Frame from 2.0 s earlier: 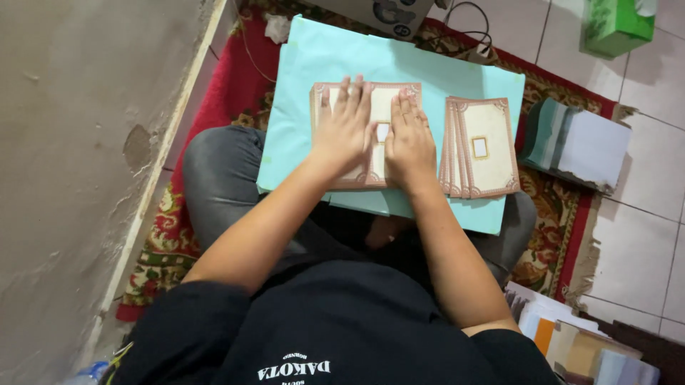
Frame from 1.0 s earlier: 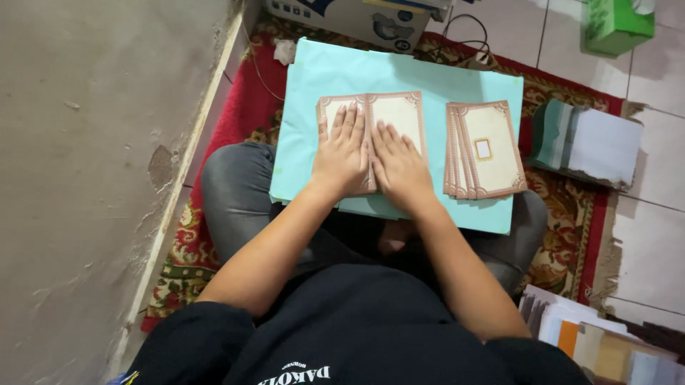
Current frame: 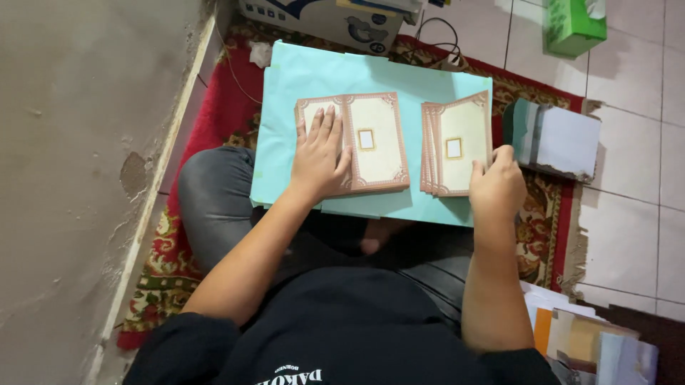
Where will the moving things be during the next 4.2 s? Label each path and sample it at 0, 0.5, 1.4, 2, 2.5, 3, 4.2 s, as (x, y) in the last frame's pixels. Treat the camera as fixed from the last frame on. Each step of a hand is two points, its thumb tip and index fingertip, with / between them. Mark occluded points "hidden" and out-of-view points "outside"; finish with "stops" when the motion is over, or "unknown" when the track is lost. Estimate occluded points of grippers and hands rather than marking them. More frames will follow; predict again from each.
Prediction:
cream folding card with brown border: (464, 143) (367, 129) (354, 143) stops
left hand: (350, 150)/(341, 115) (326, 136)/(318, 105) (338, 156)/(336, 125) (343, 155)/(337, 125) (344, 154)/(337, 125) (345, 155)/(337, 126) (337, 143)/(325, 111)
right hand: (475, 165)/(495, 160) (408, 149)/(422, 120) (390, 153)/(404, 120) (393, 155)/(407, 127) (352, 152)/(339, 122) (351, 119)/(343, 94) (366, 146)/(384, 116)

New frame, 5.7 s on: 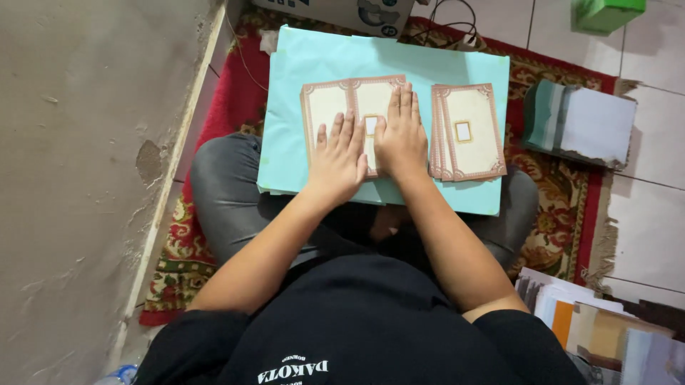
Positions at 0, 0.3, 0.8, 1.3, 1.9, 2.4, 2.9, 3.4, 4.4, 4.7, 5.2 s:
cream folding card with brown border: (472, 132) (472, 132) (472, 132) (482, 132) (419, 94) (364, 128) stops
left hand: (365, 158)/(362, 121) (364, 106)/(357, 74) (359, 139)/(355, 107) (354, 139)/(351, 108) (353, 139)/(345, 106) (323, 127)/(318, 97) (333, 132)/(334, 107) (356, 135)/(338, 109) (351, 135)/(338, 109) (365, 133)/(347, 100) (369, 157)/(367, 120)
right hand: (380, 121)/(396, 90) (381, 121)/(398, 91) (401, 125)/(408, 103) (471, 158)/(518, 136) (446, 119)/(449, 116) (412, 137)/(420, 107) (407, 139)/(417, 110) (389, 157)/(407, 128) (357, 114)/(360, 86) (389, 132)/(399, 100) (386, 133)/(398, 99)

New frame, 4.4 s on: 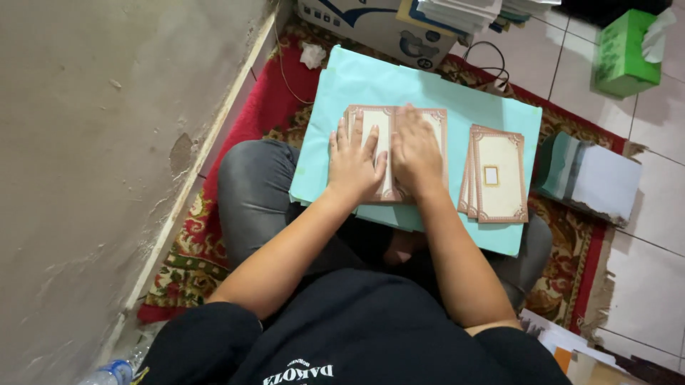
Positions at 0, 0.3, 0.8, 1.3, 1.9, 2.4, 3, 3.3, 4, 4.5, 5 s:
cream folding card with brown border: (500, 175) (500, 175) (500, 175) (500, 175) (501, 174) (406, 138) (398, 150) stops
left hand: (385, 156)/(376, 129) (399, 156)/(386, 122) (401, 180)/(404, 144) (403, 155)/(409, 127) (363, 149)/(370, 122) (325, 137)/(322, 109) (383, 158)/(369, 124) (391, 161)/(371, 125) (387, 154)/(371, 119) (384, 152)/(372, 121) (406, 110)/(400, 78)
right hand: (393, 137)/(399, 110) (420, 158)/(434, 129) (416, 158)/(433, 128) (437, 168)/(454, 143) (513, 197)/(534, 190) (449, 150)/(455, 137) (440, 161)/(445, 145) (437, 164)/(443, 153) (400, 171)/(391, 135) (397, 136)/(400, 108) (416, 160)/(423, 130)

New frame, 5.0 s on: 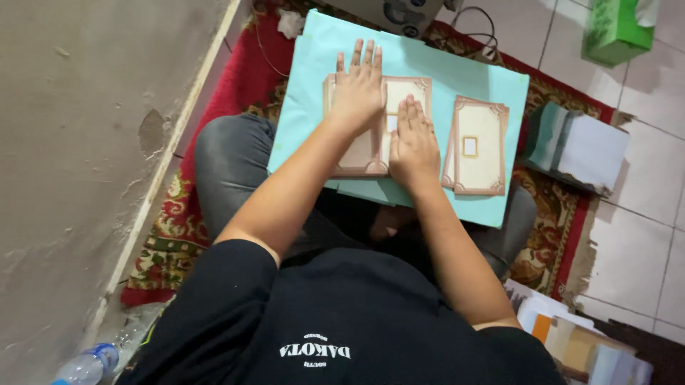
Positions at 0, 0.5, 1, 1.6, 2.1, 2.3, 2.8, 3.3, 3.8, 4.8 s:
cream folding card with brown border: (479, 147) (479, 147) (479, 147) (479, 147) (479, 147) (477, 148) (479, 133) (385, 119) (379, 122) (376, 126)
left hand: (385, 81)/(378, 47) (378, 110)/(376, 79) (364, 118)/(360, 82) (367, 115)/(358, 81) (375, 114)/(372, 85) (374, 115)/(373, 82) (340, 109)/(338, 81) (316, 105)/(315, 83) (367, 132)/(346, 92) (367, 133)/(347, 95)
right hand: (395, 133)/(402, 102) (393, 132)/(401, 99) (380, 151)/(373, 117) (382, 148)/(385, 113) (443, 161)/(432, 139) (457, 171)/(512, 152) (475, 165)/(495, 149) (427, 149)/(453, 110) (416, 147)/(438, 111) (378, 159)/(372, 119)

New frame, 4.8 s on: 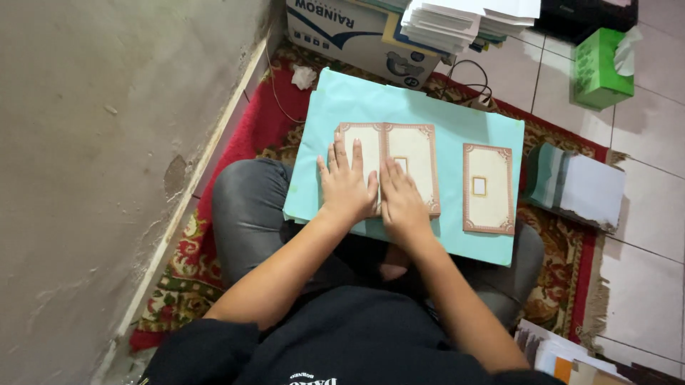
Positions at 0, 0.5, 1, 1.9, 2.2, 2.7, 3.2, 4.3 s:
cream folding card with brown border: (488, 188) (488, 188) (488, 188) (488, 188) (488, 188) (488, 188) (485, 191) (400, 168)
left hand: (376, 176)/(358, 143) (373, 175)/(356, 143) (377, 170)/(361, 141) (395, 127)/(391, 98) (387, 177)/(384, 147) (374, 186)/(370, 155) (372, 185)/(370, 155) (327, 159)/(325, 138)
right hand: (386, 200)/(381, 164) (383, 189)/(378, 155) (403, 162)/(407, 134) (404, 167)/(409, 135) (402, 163)/(407, 133) (374, 159)/(372, 132) (470, 206)/(519, 187) (437, 180)/(454, 162)

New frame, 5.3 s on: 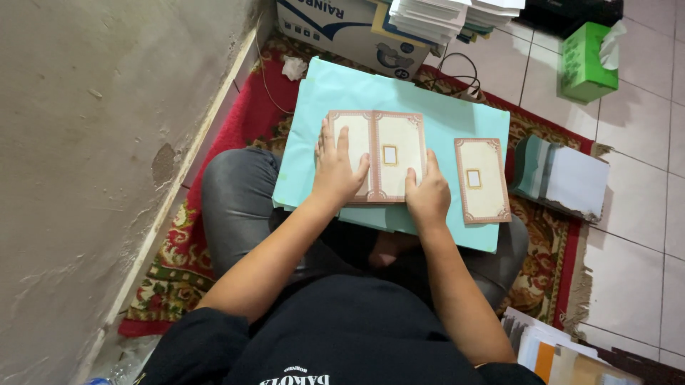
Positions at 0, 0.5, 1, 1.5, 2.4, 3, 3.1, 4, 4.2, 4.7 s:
left hand: (368, 158)/(346, 128) (360, 161)/(347, 129) (356, 163)/(347, 130) (372, 159)/(366, 130) (368, 163)/(363, 130) (367, 161)/(360, 129) (364, 161)/(359, 130) (376, 146)/(372, 117) (382, 144)/(376, 113) (379, 172)/(376, 140)
right hand: (412, 173)/(429, 153) (371, 179)/(371, 147) (374, 179)/(371, 148) (398, 146)/(406, 121) (372, 176)/(368, 144) (367, 164)/(368, 135) (367, 143)/(365, 117) (382, 170)/(390, 140) (384, 180)/(391, 149) (470, 194)/(522, 179)

